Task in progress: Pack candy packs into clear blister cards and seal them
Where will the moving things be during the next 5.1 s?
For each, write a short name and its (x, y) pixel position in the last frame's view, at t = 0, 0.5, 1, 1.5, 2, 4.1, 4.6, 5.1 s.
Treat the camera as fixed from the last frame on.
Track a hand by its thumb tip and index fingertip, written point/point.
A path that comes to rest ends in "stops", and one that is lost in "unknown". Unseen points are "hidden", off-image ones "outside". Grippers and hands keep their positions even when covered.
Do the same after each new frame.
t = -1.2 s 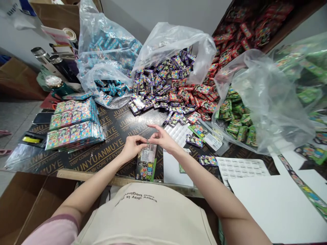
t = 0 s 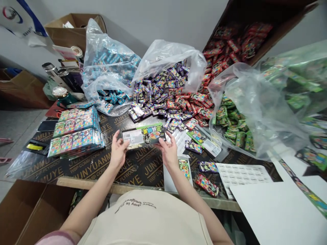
clear blister card with green and black print: (144, 136) (143, 166) (142, 170) (141, 170) (140, 169) (89, 159) (90, 162) (90, 162)
clear blister card with green and black print: (204, 142) (204, 142) (204, 142) (204, 142) (204, 142) (203, 142) (208, 138) (171, 139)
left hand: (129, 141)/(119, 130) (143, 150)/(143, 147) (142, 152)/(143, 151) (142, 152)/(142, 151) (145, 160)/(143, 153) (90, 170)/(90, 163) (91, 169)/(89, 166) (170, 144)/(168, 135)
right hand: (163, 137)/(166, 132) (150, 152)/(154, 135) (144, 149)/(149, 149) (142, 150)/(146, 149) (147, 143)/(147, 140) (204, 152)/(202, 142) (210, 152)/(207, 149) (181, 164)/(175, 151)

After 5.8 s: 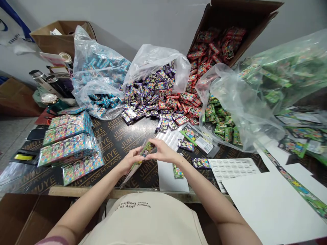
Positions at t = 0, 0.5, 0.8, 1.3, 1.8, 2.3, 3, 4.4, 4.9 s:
clear blister card with green and black print: (138, 162) (139, 153) (137, 153) (143, 161) (142, 168) (143, 170) (141, 172) (129, 157) (128, 156)
blue candy pack: hidden hidden hidden hidden hidden hidden hidden (113, 109) (133, 134)
left hand: (145, 158)/(150, 149) (139, 148)/(138, 154) (136, 144)/(135, 151) (141, 156)/(143, 151) (138, 150)/(139, 149) (141, 155)/(141, 154) (136, 154)/(136, 154) (141, 167)/(143, 149) (127, 136)/(128, 132)
right hand: (144, 158)/(144, 149) (143, 145)/(143, 143) (142, 158)/(140, 151) (148, 157)/(146, 150) (151, 148)/(149, 148) (151, 155)/(148, 153) (148, 152)/(146, 145) (117, 111)/(109, 107) (139, 138)/(132, 127)

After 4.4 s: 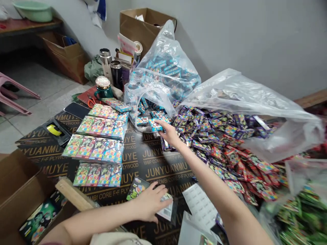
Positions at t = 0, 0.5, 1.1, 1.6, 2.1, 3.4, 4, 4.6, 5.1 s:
clear blister card with green and black print: (152, 200) (157, 211) (157, 209) (156, 207) (152, 199) (152, 202) (150, 198) (159, 207) (158, 211)
blue candy pack: (157, 125) (174, 178) (187, 219) (187, 232) hidden hidden hidden hidden hidden
purple candy pack: hidden hidden hidden (214, 191) (214, 191) (184, 228) (176, 216) hidden hidden
red candy pack: hidden hidden hidden (262, 212) (262, 212) (262, 212) (247, 196) outside outside
left hand: (161, 225)/(172, 200) (167, 179)/(169, 174) (172, 210)/(169, 194) (158, 222)/(178, 198) (153, 217)/(172, 192) (155, 219)/(175, 195) (154, 213)/(175, 199) (190, 240)/(191, 215) (193, 237)/(183, 224)
right hand: (161, 130)/(155, 121) (176, 185)/(176, 168) (183, 228)/(197, 204) outside/(193, 216) (196, 196)/(211, 183) (175, 239)/(188, 207) (233, 191)/(252, 185) outside/(243, 216) outside/(198, 225)

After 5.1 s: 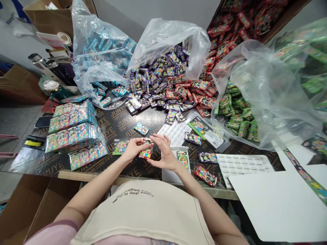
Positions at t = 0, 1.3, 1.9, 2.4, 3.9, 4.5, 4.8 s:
clear blister card with green and black print: (130, 148) (136, 147) (135, 149) (132, 148) (142, 136) (147, 161) (147, 160)
green candy pack: hidden (203, 126) (199, 127) (153, 141) hidden hidden hidden
left hand: (151, 146)/(149, 145) (142, 153)/(146, 137) (153, 146)/(151, 134) (152, 142)/(149, 146) (145, 148)/(139, 127) (142, 139)/(142, 139) (145, 142)/(145, 141)
right hand: (149, 160)/(150, 137) (206, 123)/(213, 115) (209, 124)/(206, 120) (153, 152)/(154, 130) (154, 141)/(163, 124) (156, 138)/(157, 134) (156, 140)/(154, 139)

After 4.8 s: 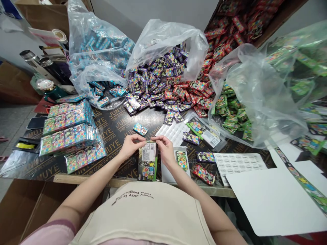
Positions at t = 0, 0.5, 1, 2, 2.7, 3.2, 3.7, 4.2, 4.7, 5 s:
clear blister card with green and black print: (148, 161) (148, 161) (149, 162) (149, 162) (147, 166) (149, 165) (135, 156) (151, 156) (150, 162) (150, 165)
left hand: (145, 142)/(145, 141) (147, 142)/(146, 141) (148, 144)/(149, 146) (147, 144)/(148, 145) (147, 148)/(146, 148) (148, 147)/(151, 145) (139, 173)/(148, 160) (148, 143)/(150, 139) (148, 146)/(150, 145) (150, 147)/(148, 146)
right hand: (156, 140)/(154, 139) (153, 140)/(154, 140) (168, 139)/(163, 137) (166, 149)/(162, 151) (146, 144)/(152, 145) (150, 142)/(153, 134) (183, 148)/(181, 146) (181, 148)/(180, 152) (164, 139)/(165, 138) (151, 143)/(155, 143)

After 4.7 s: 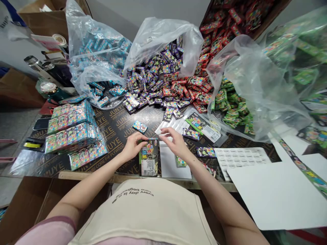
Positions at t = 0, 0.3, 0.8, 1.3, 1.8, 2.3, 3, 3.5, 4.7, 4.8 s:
clear blister card with green and black print: (149, 157) (148, 159) (147, 159) (145, 159) (84, 158) stops
clear blister card with green and black print: (203, 128) (203, 128) (203, 128) (203, 128) (203, 128) (203, 128) (205, 127) (218, 123) (138, 147) (138, 147)
left hand: (147, 142)/(149, 141) (148, 143)/(147, 142) (151, 142)/(146, 143) (145, 154)/(145, 149) (94, 161)/(96, 150) (103, 157)/(108, 150) (151, 167)/(154, 166) (151, 154)/(154, 149) (140, 141)/(146, 141) (140, 138)/(145, 141)
right hand: (162, 135)/(163, 134) (149, 138)/(153, 138) (147, 140)/(152, 140) (156, 133)/(157, 128) (150, 143)/(150, 141) (152, 148)/(152, 146) (208, 136)/(212, 128) (220, 131)/(218, 130) (149, 137)/(150, 123) (148, 135)/(147, 126)

